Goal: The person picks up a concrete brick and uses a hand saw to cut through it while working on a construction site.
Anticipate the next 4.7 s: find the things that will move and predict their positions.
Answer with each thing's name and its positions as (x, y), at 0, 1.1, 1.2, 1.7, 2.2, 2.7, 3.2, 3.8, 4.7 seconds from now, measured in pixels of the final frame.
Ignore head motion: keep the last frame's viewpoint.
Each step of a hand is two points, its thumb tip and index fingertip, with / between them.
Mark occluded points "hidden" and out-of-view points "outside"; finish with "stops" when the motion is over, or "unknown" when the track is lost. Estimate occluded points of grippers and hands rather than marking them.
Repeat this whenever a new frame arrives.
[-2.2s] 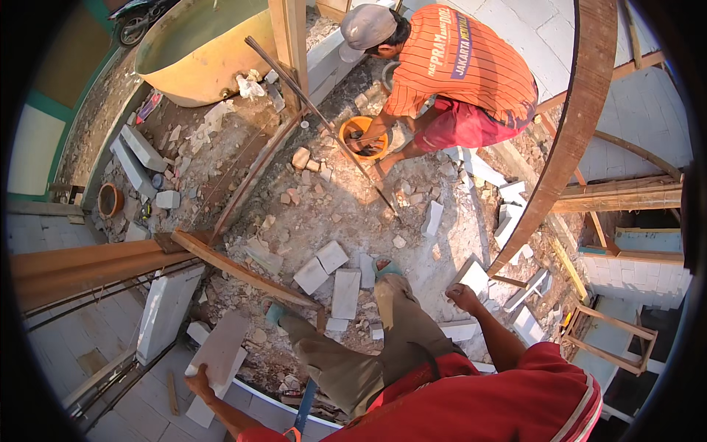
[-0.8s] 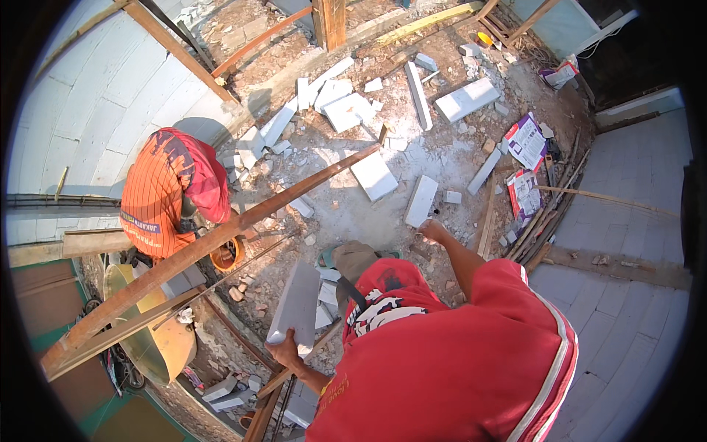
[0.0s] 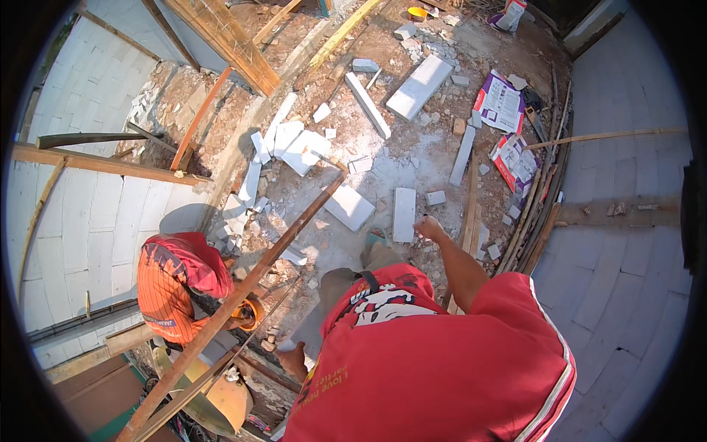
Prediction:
long white concrete brick: (308, 331) (380, 112) (382, 106) (422, 42) (441, 79) (430, 85) (426, 88) (429, 93) (428, 96)
left hand: (304, 345)/(273, 352) (378, 125)/(356, 115) (381, 118)/(359, 108) (423, 45)/(400, 48) (430, 60)/(415, 72) (389, 103)/(398, 103) (391, 112)/(392, 112) (398, 121)/(399, 127) (393, 129)/(397, 134)
right hand: (411, 229)/(413, 228) (494, 159)/(491, 161) (497, 150)/(494, 152) (460, 67)/(459, 73) (443, 67)/(450, 79) (448, 54)/(454, 62) (451, 55)/(455, 61) (447, 59)/(450, 65) (447, 65)/(449, 67)

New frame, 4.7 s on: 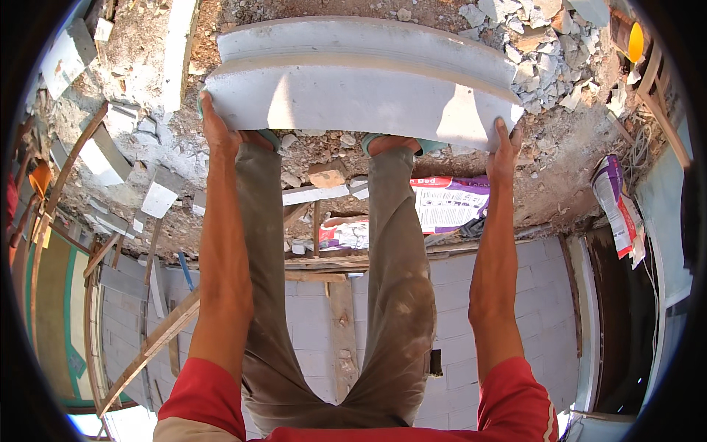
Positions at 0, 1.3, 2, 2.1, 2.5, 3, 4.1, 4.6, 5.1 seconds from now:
long white concrete brick: (362, 97) (373, 93) (436, 106) (444, 106) (464, 117) (395, 57) (364, 81) (367, 83) (359, 68)
left hand: (202, 94)/(223, 87) (215, 94)/(230, 86) (208, 96)/(214, 104) (207, 90)/(206, 103) (205, 77)/(183, 96) (216, 72)/(190, 89) (221, 58)/(229, 61) (229, 67)/(237, 67) (220, 58)/(228, 62)
right hand: (501, 120)/(503, 113) (497, 119)/(483, 116) (487, 122)/(472, 112) (490, 120)/(470, 108) (491, 117)/(472, 107) (462, 141)/(445, 126) (205, 105)/(204, 94) (221, 96)/(219, 88) (216, 96)/(215, 88)

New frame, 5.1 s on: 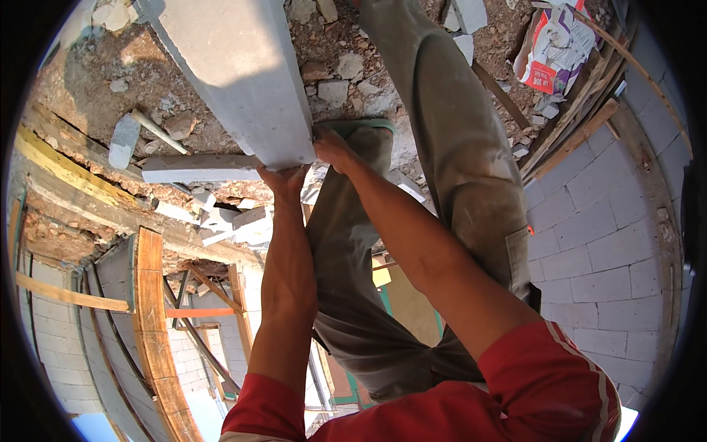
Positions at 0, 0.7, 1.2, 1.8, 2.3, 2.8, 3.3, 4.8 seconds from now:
long white concrete brick: (243, 72) (221, 10) (235, 6) (285, 24) (282, 39) (275, 72) stops
left hand: (269, 149)/(285, 131) (285, 151)/(274, 133) (271, 150)/(281, 135) (290, 140)/(306, 132) (287, 150)/(304, 133) (390, 210)/(396, 199) (510, 169)/(507, 157) (575, 207)/(583, 186)
right hand: (314, 140)/(309, 137) outside outside outside outside (349, 86)/(338, 43) unknown

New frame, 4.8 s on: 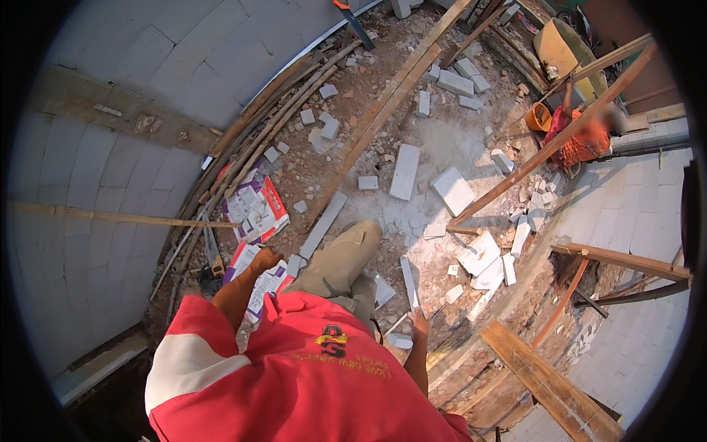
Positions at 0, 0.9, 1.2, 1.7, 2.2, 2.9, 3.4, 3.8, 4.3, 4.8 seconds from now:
hand saw with orange handle: (353, 21) (353, 21) (353, 21) (353, 21) (353, 21) (354, 27) (320, 26) (265, 69) (258, 77) (272, 84)
left hand: (282, 255)/(278, 258) (230, 204)/(230, 208) (220, 102)/(225, 104) (279, 63)/(281, 67) (323, 20)/(319, 23) (338, 19)/(337, 20) (314, 16)/(312, 19) (264, 50)/(259, 51) (247, 64)/(247, 63) (257, 79)/(252, 75)
right hand: (416, 307)/(416, 306) (374, 187)/(377, 189) (344, 175)/(351, 181) (340, 164)/(340, 167) (344, 158)/(341, 163) (339, 150)/(338, 153) (322, 166)/(319, 170) (273, 194)/(280, 194) (263, 221)/(261, 221) (302, 269)/(304, 270)

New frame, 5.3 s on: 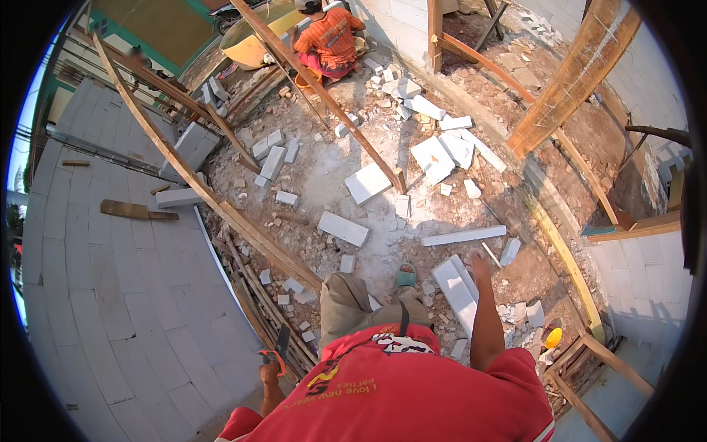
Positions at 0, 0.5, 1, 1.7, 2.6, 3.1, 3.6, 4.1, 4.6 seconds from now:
long white concrete brick: (455, 294) (455, 294) (455, 294) (455, 294) (460, 298) (461, 308) (466, 306) (460, 305) (457, 308)
hand saw with orange handle: (279, 348) (328, 372) (381, 378) (472, 317) (516, 350) (504, 354) (528, 349) (500, 318) (480, 303)
left hand: (268, 364)/(273, 368) (327, 378)/(324, 384) (383, 387)/(375, 391) (483, 361)/(477, 353) (454, 281)/(442, 285) (453, 295)/(447, 296) (482, 336)/(474, 338) (462, 308)/(454, 307) (454, 304)/(445, 307)
right hand: (466, 255)/(465, 254) (475, 301)/(474, 301) (505, 294)/(504, 289) (481, 343)/(480, 341) (533, 367)/(533, 373) (522, 376)/(522, 377) (544, 366)/(546, 368) (517, 344)/(518, 336) (484, 314)/(484, 305)

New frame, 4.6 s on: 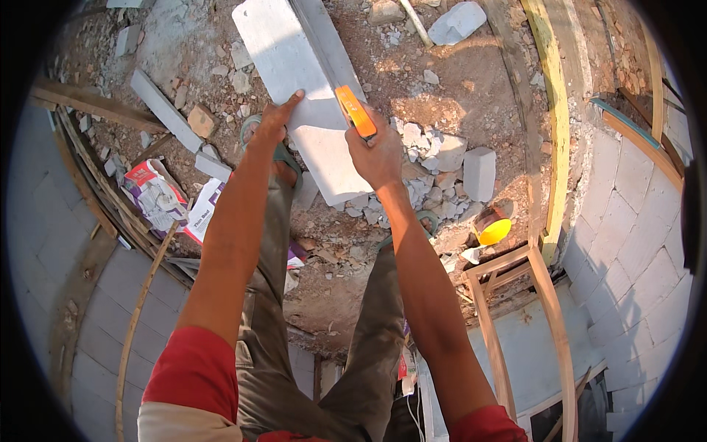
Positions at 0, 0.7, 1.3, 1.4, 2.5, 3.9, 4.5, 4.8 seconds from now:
long white concrete brick: (300, 99) (295, 111) (300, 114) (301, 113) (300, 103) (299, 110) (299, 99) (304, 101)
hand saw with orange handle: (340, 91) (385, 224) (407, 291) (409, 293) (346, 129) (413, 296) (324, 70) (342, 102)
right hand: (349, 129)/(356, 103) (398, 265)/(405, 238) (424, 336)/(429, 314) (427, 341)/(432, 320) (364, 180)/(365, 151) (432, 347)/(435, 327) (340, 117)/(344, 87) (361, 152)/(364, 123)

